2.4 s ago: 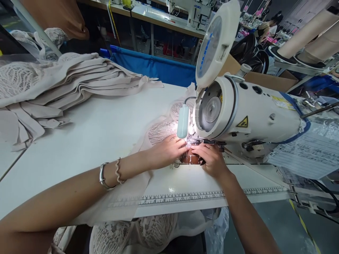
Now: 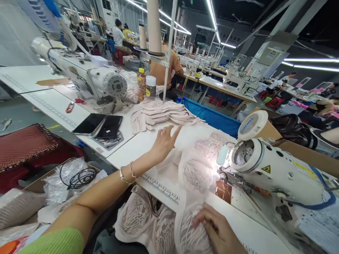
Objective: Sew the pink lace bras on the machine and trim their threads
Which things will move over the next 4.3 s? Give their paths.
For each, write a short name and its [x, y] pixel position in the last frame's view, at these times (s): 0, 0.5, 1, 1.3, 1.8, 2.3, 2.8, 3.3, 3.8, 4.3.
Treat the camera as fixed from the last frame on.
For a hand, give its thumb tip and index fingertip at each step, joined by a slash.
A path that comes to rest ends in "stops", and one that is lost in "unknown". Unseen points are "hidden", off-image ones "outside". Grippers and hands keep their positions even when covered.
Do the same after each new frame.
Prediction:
pink lace bra: [192, 198] [198, 198] [197, 199] [195, 200] [195, 202] [192, 199] [198, 202] [217, 210] [215, 212] [214, 212]
black thread snips: [221, 222] [215, 213] [211, 206] [206, 201] [210, 206] [209, 206] [213, 211] [218, 198] [223, 187] [217, 188]
left hand: [180, 145]/[179, 140] [195, 202]/[190, 212] [203, 200]/[186, 204] [202, 203]/[186, 212] [197, 171]/[189, 185] [193, 171]/[180, 184] [181, 152]/[182, 140] [214, 202]/[221, 202] [213, 190]/[214, 183] [214, 190]/[213, 184]
right hand: [202, 213]/[195, 228] [213, 202]/[207, 209] [202, 196]/[198, 207] [199, 193]/[198, 205] [199, 200]/[206, 216] [197, 197]/[202, 214] [208, 208]/[208, 219] [226, 185]/[225, 190] [221, 184]/[222, 190] [222, 184]/[218, 178]

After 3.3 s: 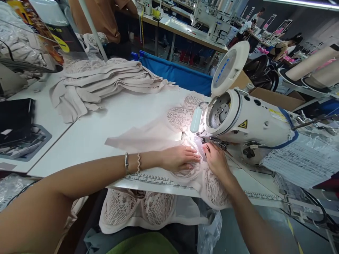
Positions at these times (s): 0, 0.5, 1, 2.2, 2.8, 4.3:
pink lace bra: [197, 173] [197, 170] [196, 167] [196, 167] [195, 167] [190, 163]
black thread snips: [198, 162] [201, 150] [196, 153] [195, 153] [194, 153] [199, 169]
left hand: [194, 168]/[201, 164] [192, 156]/[192, 149] [193, 156]/[192, 150] [192, 158]/[194, 149] [193, 157]/[194, 145] unknown
right hand: [204, 147]/[204, 152] [199, 148]/[201, 153] [200, 148]/[196, 144] [199, 150]/[195, 144] [200, 152]/[195, 143] [198, 161]/[200, 167]

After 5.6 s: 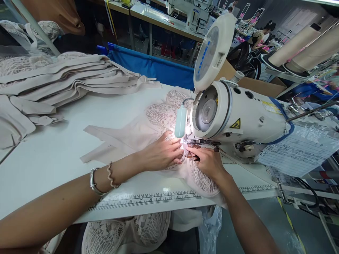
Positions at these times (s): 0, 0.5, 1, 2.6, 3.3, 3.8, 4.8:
pink lace bra: [164, 111] [164, 111] [164, 111] [92, 84] hidden [122, 238] hidden
pink lace bra: [184, 164] [185, 164] [186, 165] [187, 155] stops
black thread snips: [195, 158] [201, 164] [200, 168] [153, 147] [157, 140] [173, 215] [215, 233]
right hand: [198, 156]/[186, 147] [198, 163]/[195, 155] [207, 163]/[189, 155] [157, 133]/[151, 155] [160, 128]/[151, 146] [151, 221]/[166, 227] [204, 246]/[212, 245]

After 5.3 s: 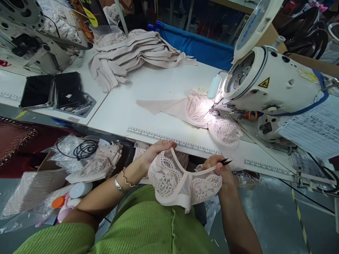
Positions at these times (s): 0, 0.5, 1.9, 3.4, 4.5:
pink lace bra: [185, 182] [185, 182] [188, 172] [197, 175] [201, 172]
black thread snips: [225, 162] [224, 162] [229, 179] [227, 175] [233, 170]
left hand: [176, 144]/[163, 152] [176, 143]/[163, 152] [185, 155]/[184, 155] [204, 164]/[195, 170] [212, 165]/[204, 172]
right hand: [219, 164]/[218, 173] [218, 163]/[219, 174] [217, 176]/[216, 182] [210, 171]/[216, 172] [222, 159]/[217, 161]

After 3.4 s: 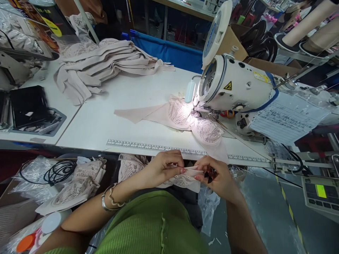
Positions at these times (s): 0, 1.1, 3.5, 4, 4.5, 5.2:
pink lace bra: [183, 179] [186, 176] [123, 166] [147, 174] stops
black thread snips: [210, 174] [214, 169] hidden hidden hidden [206, 126]
left hand: [187, 168]/[179, 175] [196, 167]/[189, 175] [146, 171]/[137, 175] [181, 144]/[181, 147] [185, 126]/[184, 129] [182, 124]/[189, 123]
right hand: [194, 173]/[200, 173] [203, 160]/[200, 162] unknown

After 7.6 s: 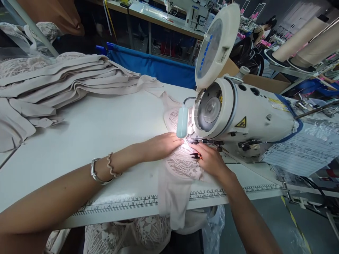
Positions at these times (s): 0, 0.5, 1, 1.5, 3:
pink lace bra: [179, 150] [176, 152] [173, 141] [169, 139] [165, 133]
black thread snips: [195, 156] [204, 159] [199, 162] [201, 164] [201, 166]
left hand: [178, 144]/[180, 148] [182, 160]/[184, 161] [181, 148]/[185, 151] [178, 148]/[180, 152] [180, 153]/[188, 154]
right hand: [202, 154]/[189, 145] [203, 155]/[191, 151] [201, 154]/[186, 150] [197, 153]/[187, 152] [194, 155]/[190, 158]

